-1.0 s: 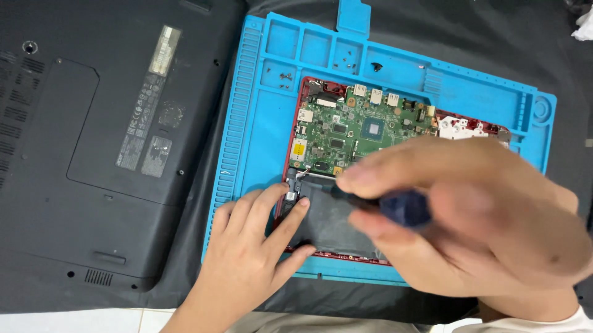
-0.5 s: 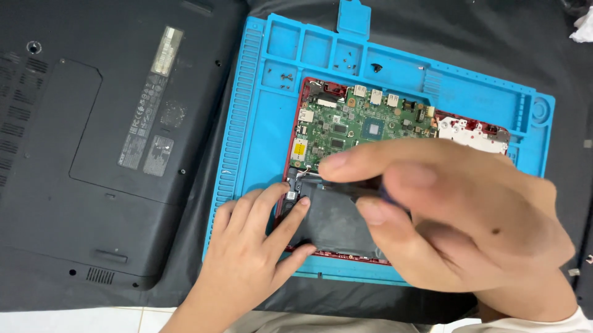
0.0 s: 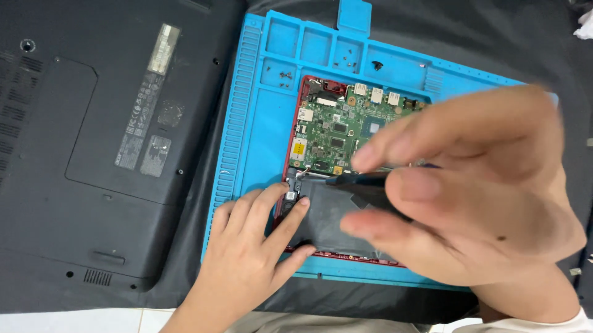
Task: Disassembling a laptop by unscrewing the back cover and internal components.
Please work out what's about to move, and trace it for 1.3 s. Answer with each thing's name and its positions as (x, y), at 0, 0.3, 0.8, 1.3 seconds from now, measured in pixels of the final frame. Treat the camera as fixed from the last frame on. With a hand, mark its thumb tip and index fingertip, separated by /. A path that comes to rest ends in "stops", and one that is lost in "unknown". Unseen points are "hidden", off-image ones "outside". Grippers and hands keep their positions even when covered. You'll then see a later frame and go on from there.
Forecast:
right hand: (360, 193)/(397, 170) (359, 205)/(389, 150) (343, 212)/(382, 150) (336, 204)/(381, 152)

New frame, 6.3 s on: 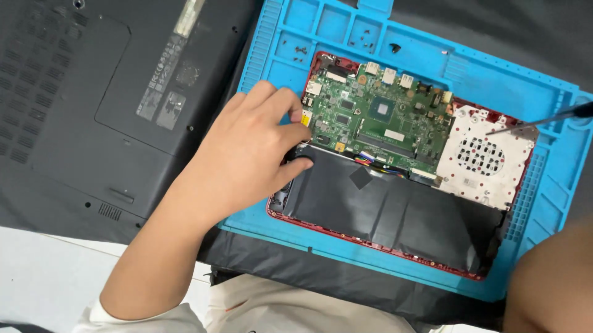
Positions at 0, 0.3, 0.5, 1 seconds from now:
blue-handled screwdriver: hidden (487, 95) (438, 111) (381, 148)
left hand: (306, 166)/(303, 145) (307, 164)/(302, 143) (303, 163)/(304, 142) (302, 210)/(312, 142)

